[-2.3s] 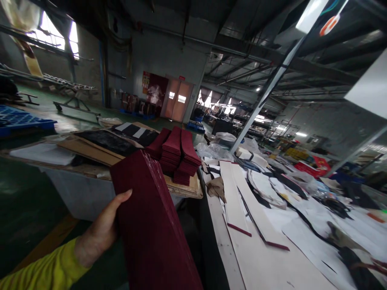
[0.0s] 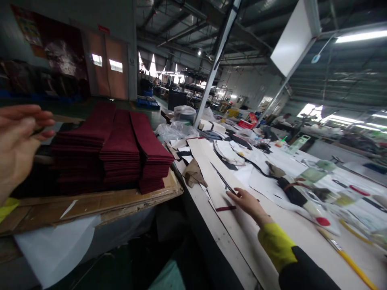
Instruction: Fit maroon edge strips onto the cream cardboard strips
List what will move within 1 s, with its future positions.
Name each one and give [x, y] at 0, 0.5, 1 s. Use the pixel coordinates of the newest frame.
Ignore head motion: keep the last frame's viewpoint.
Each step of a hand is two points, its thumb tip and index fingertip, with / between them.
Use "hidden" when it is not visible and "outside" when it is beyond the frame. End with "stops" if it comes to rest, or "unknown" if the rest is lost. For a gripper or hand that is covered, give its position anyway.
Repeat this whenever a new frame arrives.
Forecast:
cream strip with maroon ends: [209, 171] [213, 168] [225, 173]
right hand: [227, 192]/[232, 191] [231, 181]/[234, 185] [239, 184]/[247, 192]

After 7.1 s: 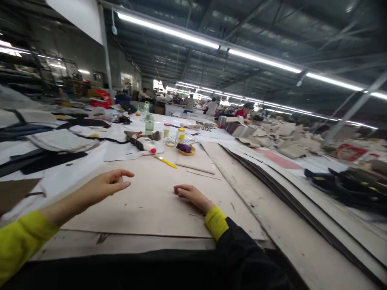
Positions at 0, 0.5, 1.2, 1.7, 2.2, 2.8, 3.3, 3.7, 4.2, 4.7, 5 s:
stack of cream cardboard strips: [289, 196] [289, 196] [289, 196] [288, 188] [282, 183] [270, 185] [237, 207] [239, 215] [216, 204] [190, 215] [186, 209]
left hand: [134, 183]/[135, 178] [186, 182]/[186, 178] [189, 188]/[189, 188] [192, 192]/[193, 194] [191, 192]/[193, 195] [191, 191]/[194, 195] [241, 212]/[237, 209] [240, 216]/[235, 204] [213, 196]/[212, 189] [189, 217]/[185, 193] [185, 216]/[175, 184]
right hand: [177, 189]/[172, 189] [181, 183]/[177, 183] [199, 182]/[201, 174] [277, 191]/[288, 183] [279, 191]/[283, 180] [271, 198]/[271, 184] [271, 258]/[260, 222] [267, 272]/[266, 243] [223, 283]/[221, 270] outside [190, 244]/[183, 233]

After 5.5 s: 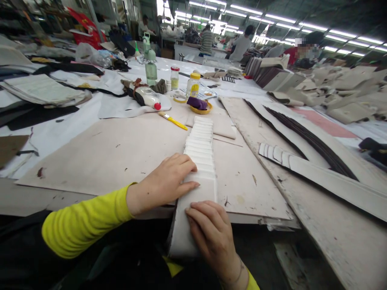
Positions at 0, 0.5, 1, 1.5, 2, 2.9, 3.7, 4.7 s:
stack of cream cardboard strips: [197, 187] [200, 184] [201, 183] [199, 182] [198, 181] [194, 184] [192, 181] [195, 180]
left hand: [198, 184]/[195, 174] [202, 183]/[198, 173] [206, 185]/[212, 176] [205, 187]/[217, 179] [204, 192]/[214, 185] [190, 188]/[193, 179] [177, 192]/[188, 182] [193, 168]/[187, 171]
right hand: [194, 222]/[186, 211] [195, 220]/[187, 212] [196, 220]/[188, 211] [196, 220]/[187, 209] [199, 215]/[192, 207] [197, 188]/[193, 174] [191, 195]/[190, 181] [195, 197]/[193, 182]

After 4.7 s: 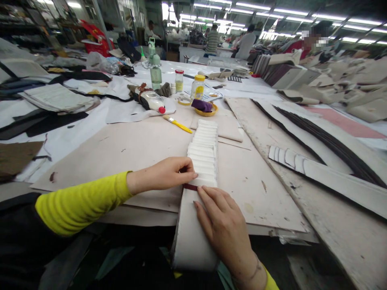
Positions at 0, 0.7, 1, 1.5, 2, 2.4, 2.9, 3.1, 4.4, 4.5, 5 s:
left hand: [197, 175]/[191, 177] [208, 183]/[214, 179] [215, 189]/[215, 188] [212, 190]/[210, 188] [194, 192]/[196, 180] [193, 192]/[190, 185] [174, 194]/[184, 185] [175, 174]/[182, 172] [205, 178]/[210, 175] [209, 180]/[210, 177] [211, 184]/[210, 180]
right hand: [199, 205]/[197, 189] [209, 203]/[205, 194] [216, 202]/[217, 189] [216, 195]/[220, 172] [199, 194]/[200, 176] [196, 194]/[191, 182] [198, 195]/[193, 181] [192, 198]/[193, 181] [206, 189]/[211, 177] [206, 188]/[218, 168] [204, 189]/[215, 164]

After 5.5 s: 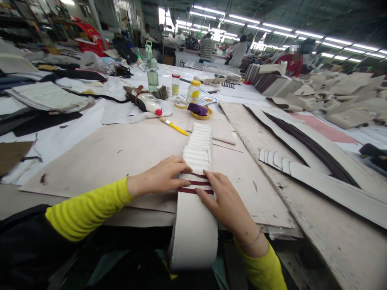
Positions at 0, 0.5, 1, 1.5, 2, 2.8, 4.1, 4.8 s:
left hand: [190, 183]/[192, 174] [189, 185]/[188, 180] [176, 181]/[182, 180] [191, 164]/[182, 167] [197, 171]/[206, 164] [202, 174]/[205, 175] [190, 178]/[188, 173] [176, 177]/[183, 174]
right hand: [200, 190]/[202, 171] [193, 184]/[189, 177] [193, 184]/[193, 181] [194, 185]/[193, 180] [200, 188]/[195, 178] [206, 184]/[218, 162] [194, 177]/[190, 173] [190, 179]/[186, 174]

